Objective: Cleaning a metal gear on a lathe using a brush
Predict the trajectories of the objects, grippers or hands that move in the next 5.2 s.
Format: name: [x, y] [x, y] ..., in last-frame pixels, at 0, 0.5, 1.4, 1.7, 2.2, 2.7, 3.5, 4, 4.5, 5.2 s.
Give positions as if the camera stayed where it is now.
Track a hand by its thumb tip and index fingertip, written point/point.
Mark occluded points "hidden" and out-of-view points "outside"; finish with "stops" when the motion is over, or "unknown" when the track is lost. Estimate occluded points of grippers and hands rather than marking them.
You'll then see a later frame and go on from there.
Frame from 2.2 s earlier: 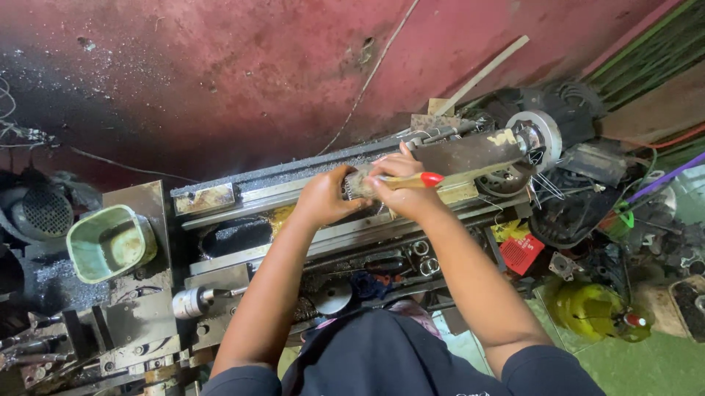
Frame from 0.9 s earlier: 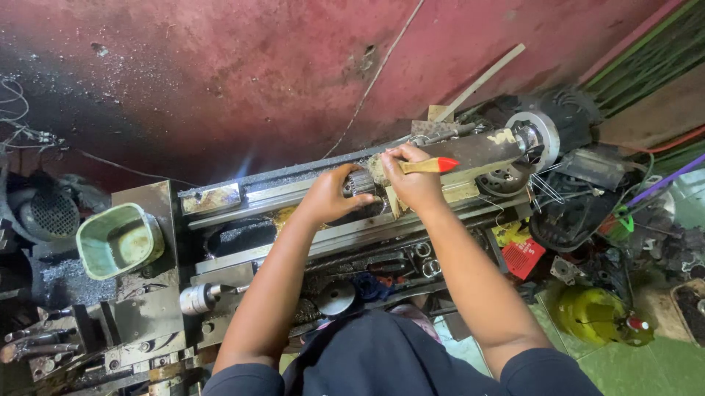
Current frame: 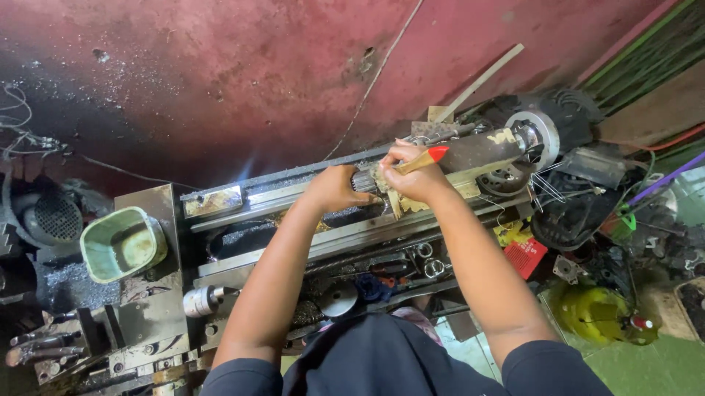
wooden brush with red tip: [410, 166] [402, 180] [407, 182] [417, 172] [414, 176] [410, 187] [409, 190] [417, 180] [417, 182] [399, 197]
left hand: [375, 200]/[356, 184] [372, 201]/[355, 182] [372, 200]/[364, 168] [369, 200]/[370, 186] [371, 203]/[363, 168] [368, 205]/[364, 170] [362, 203]/[363, 174] [365, 206]/[366, 203] [352, 186]/[343, 191] [369, 203]/[361, 170]
right hand: [383, 168]/[388, 169] [385, 185]/[376, 184] [394, 184]/[379, 188] [400, 178]/[384, 176] [400, 183]/[384, 188] [393, 189]/[380, 198] [398, 189]/[382, 193] [393, 182]/[384, 185] [396, 184]/[383, 186] [384, 195]/[374, 193]

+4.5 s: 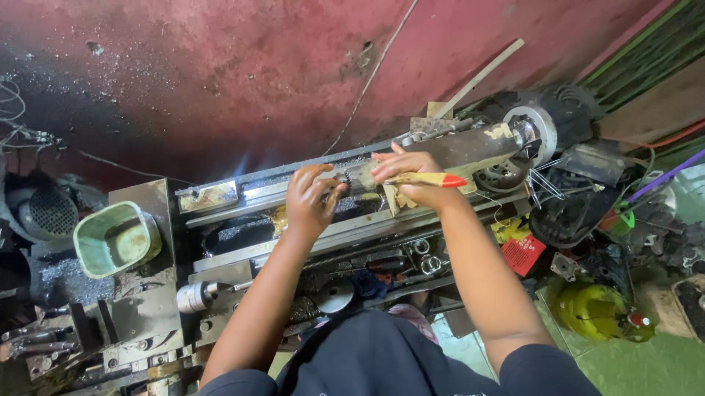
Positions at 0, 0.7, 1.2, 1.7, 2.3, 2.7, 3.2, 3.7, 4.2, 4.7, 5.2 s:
wooden brush with red tip: [411, 178] [393, 193] [393, 202] [389, 197] [408, 177] [406, 191] [405, 187] [394, 200] [401, 202] [409, 177] [400, 188]
left hand: [345, 182]/[336, 187] [363, 199]/[355, 166] [356, 202]/[357, 168] [358, 202]/[355, 167] [365, 201]/[357, 166] [365, 197]/[361, 169] [364, 198]/[361, 183] [365, 197]/[358, 166] [366, 201]/[360, 166] [365, 197]/[363, 170] [354, 202]/[357, 206]
right hand: [390, 180]/[377, 182] [378, 191]/[368, 189] [373, 201]/[365, 196] [375, 194]/[370, 179] [380, 182]/[374, 172] [394, 200]/[378, 197] [389, 185]/[373, 181] [380, 198]/[363, 198] [388, 209]/[374, 209] [386, 179]/[379, 171] [379, 189]/[364, 181]

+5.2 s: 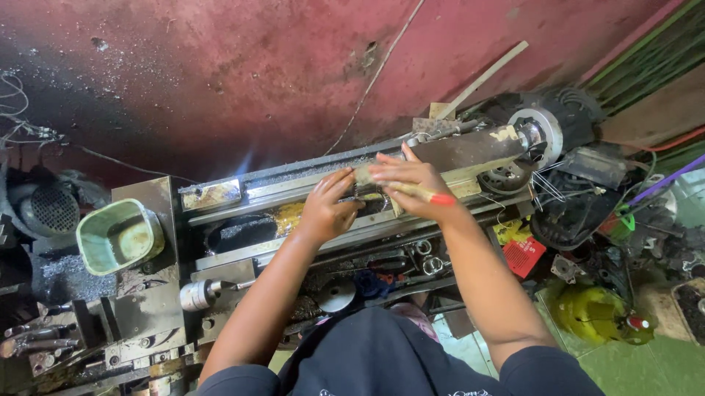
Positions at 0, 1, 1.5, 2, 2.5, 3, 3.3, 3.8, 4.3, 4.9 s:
wooden brush with red tip: [405, 188] [404, 181] [397, 195] [408, 189] [413, 183] [411, 189] [399, 196] [403, 190] [407, 153] [407, 150]
left hand: [358, 202]/[361, 206] [367, 198]/[364, 165] [365, 196]/[360, 165] [366, 199]/[364, 168] [361, 194]/[363, 194] [378, 205]/[361, 160] [369, 200]/[364, 163] stops
right hand: [384, 189]/[369, 181] [380, 182]/[375, 174] [376, 191]/[370, 183] [381, 188]/[375, 181] [386, 190]/[380, 183] [388, 194]/[380, 194] [379, 194]/[370, 194] [376, 198]/[373, 190] [382, 172]/[379, 166] [384, 161]/[382, 158]

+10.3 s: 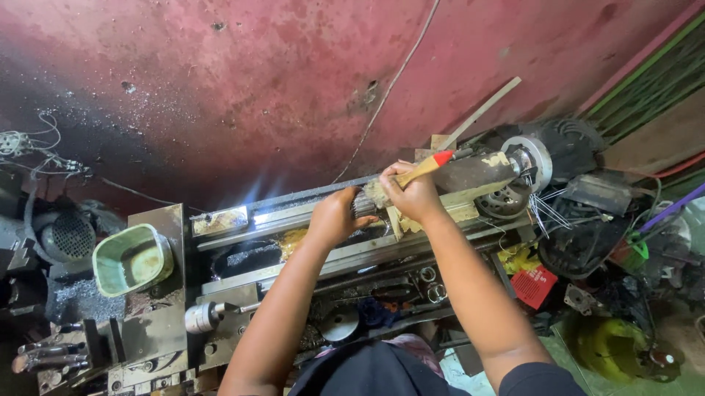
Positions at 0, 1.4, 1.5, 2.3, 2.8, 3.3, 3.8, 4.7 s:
right hand: [382, 179]/[384, 181] [382, 185]/[381, 187] [381, 187]/[383, 191] [380, 188]/[383, 192] [383, 182]/[383, 185] [381, 187]/[385, 191] [381, 186]/[386, 190] [375, 193]/[374, 191]

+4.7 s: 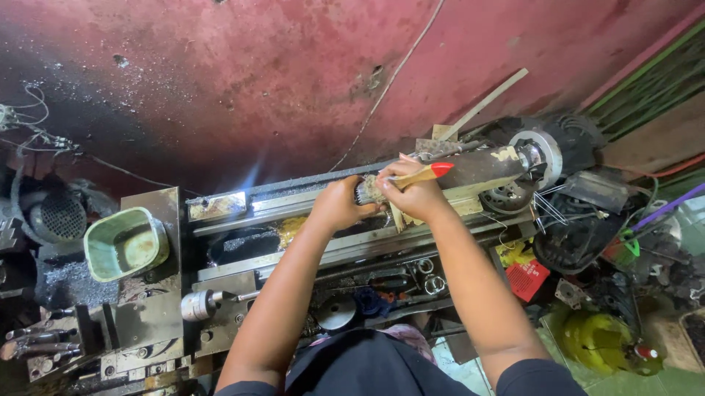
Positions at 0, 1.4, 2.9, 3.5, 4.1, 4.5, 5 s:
right hand: [380, 184]/[379, 181] [387, 184]/[390, 188] [388, 176]/[387, 173] [383, 173]/[385, 176] [387, 173]/[386, 173] [392, 174]/[391, 166] [387, 172]/[386, 172]

